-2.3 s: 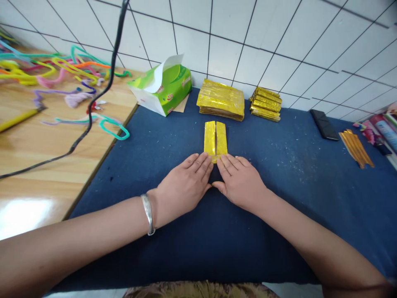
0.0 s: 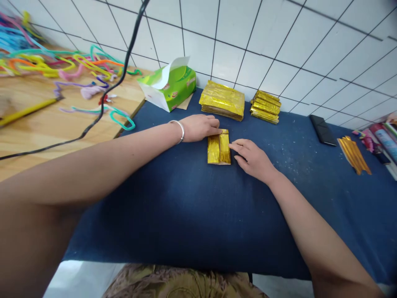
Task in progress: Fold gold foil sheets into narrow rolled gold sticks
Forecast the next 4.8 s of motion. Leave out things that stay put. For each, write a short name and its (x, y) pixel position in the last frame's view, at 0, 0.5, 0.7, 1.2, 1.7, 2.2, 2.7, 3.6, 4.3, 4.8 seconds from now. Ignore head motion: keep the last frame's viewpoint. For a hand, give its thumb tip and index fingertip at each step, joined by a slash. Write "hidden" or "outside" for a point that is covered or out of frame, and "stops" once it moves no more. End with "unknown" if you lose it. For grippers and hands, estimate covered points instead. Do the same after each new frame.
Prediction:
folded gold foil sheet: (219, 147) (218, 144) (218, 144) (218, 143) (218, 140) (221, 137) (221, 138) (213, 140) (211, 145) (211, 146)
left hand: (213, 133)/(222, 134) (214, 143)/(220, 133) (211, 143)/(217, 133) (205, 156)/(214, 146) (210, 155)/(211, 155) (214, 148)/(206, 151) (214, 150)/(208, 147) (212, 153)/(218, 156) (197, 142)/(203, 142) (195, 144)/(202, 145)
right hand: (239, 156)/(227, 145) (235, 157)/(224, 148) (233, 157)/(223, 152) (230, 156)/(225, 152) (229, 156)/(224, 154) (229, 150)/(232, 156) (229, 152)/(234, 155) (226, 159)/(219, 155) (227, 161)/(222, 155) (225, 163)/(221, 153)

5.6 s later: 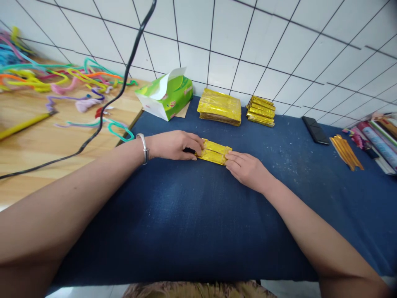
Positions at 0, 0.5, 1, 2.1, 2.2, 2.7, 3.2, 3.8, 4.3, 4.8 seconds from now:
left hand: (195, 158)/(201, 157) (197, 159)/(202, 159) (196, 159)/(204, 157) (202, 151)/(201, 154) (202, 151)/(200, 154) (202, 150)/(201, 154) (199, 153)/(199, 154) (200, 151)/(197, 153) (198, 152)/(199, 151) (198, 154)/(211, 159)
right hand: (231, 168)/(226, 165) (231, 164)/(228, 166) stops

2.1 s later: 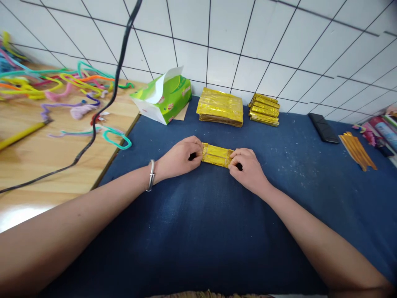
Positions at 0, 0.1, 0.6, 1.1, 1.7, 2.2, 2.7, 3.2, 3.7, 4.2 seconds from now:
left hand: (202, 157)/(201, 160) (202, 157)/(201, 160) (202, 156)/(201, 160) (199, 160)/(200, 161) (200, 157)/(198, 159) (199, 158)/(200, 157) (198, 161)/(212, 166) (196, 163)/(208, 167) (196, 161)/(206, 166) (198, 164)/(206, 162)
right hand: (234, 165)/(233, 170) (233, 166)/(233, 170) (232, 168)/(233, 169) (233, 167)/(233, 170) (233, 166)/(234, 170) (233, 167)/(234, 165) (234, 167)/(221, 168) (238, 170)/(224, 171) (240, 173)/(229, 171) (234, 172)/(231, 169)

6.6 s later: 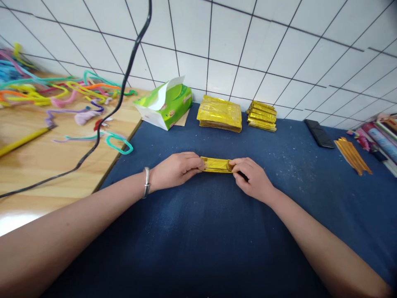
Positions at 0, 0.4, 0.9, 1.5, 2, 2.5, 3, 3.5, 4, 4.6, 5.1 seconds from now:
folded gold foil sheet: (216, 166) (218, 165) (218, 164) (218, 164) (217, 166) (219, 166) (220, 162) (220, 167) (220, 171) (220, 172) (225, 166)
left hand: (200, 170)/(203, 172) (201, 168)/(204, 168) (202, 160)/(203, 161) (204, 159)/(205, 160) (204, 161)/(202, 162) (203, 162)/(203, 162) (202, 163)/(202, 161) (214, 172)/(216, 165) (214, 171)/(211, 169) (215, 172)/(213, 170) (213, 170)/(211, 165)
right hand: (238, 174)/(233, 175) (239, 171)/(234, 171) (239, 165)/(235, 165) (238, 164)/(234, 165) (235, 165)/(233, 164) (238, 167)/(235, 170) (238, 167)/(234, 161) (235, 170)/(231, 167) (229, 174)/(225, 171) (230, 175)/(225, 171) (234, 171)/(227, 174)

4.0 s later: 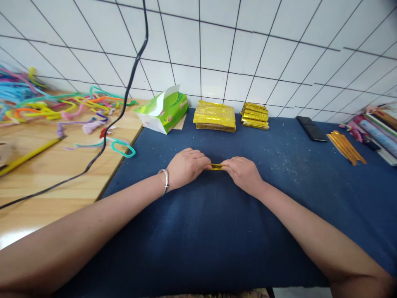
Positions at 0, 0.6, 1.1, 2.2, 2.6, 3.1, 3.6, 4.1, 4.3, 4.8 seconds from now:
left hand: (210, 166)/(208, 166) (210, 167)/(209, 166) (209, 165)/(206, 160) (209, 166)/(209, 167) (214, 172)/(214, 172) (205, 162)/(203, 165) (203, 160)/(206, 162) stops
right hand: (225, 168)/(221, 166) (225, 170)/(221, 167) (228, 164)/(223, 169) (225, 168)/(222, 173) (217, 175)/(217, 175) (228, 168)/(226, 173) (228, 164)/(226, 167) (228, 164)/(226, 167) (228, 163)/(225, 166) (228, 161)/(218, 156)

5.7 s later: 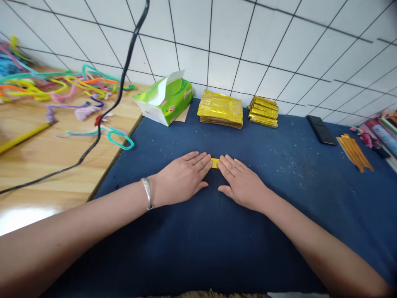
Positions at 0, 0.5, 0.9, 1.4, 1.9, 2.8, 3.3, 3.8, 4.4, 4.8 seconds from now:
folded gold foil sheet: (215, 163) (219, 163) (219, 164) (219, 159) stops
left hand: (208, 183)/(216, 166) (192, 168)/(207, 165) (201, 164)/(208, 159) (199, 157)/(199, 154) (202, 169)/(209, 168) (203, 161)/(207, 161) (204, 159)/(204, 160) (203, 159)/(204, 160) (203, 159)/(204, 159) (204, 162)/(215, 162)
right hand: (219, 187)/(217, 163) (241, 175)/(230, 163) (240, 168)/(234, 159) (241, 172)/(236, 168) (238, 169)/(233, 164) (238, 162)/(236, 167) (238, 162)/(239, 167) stops

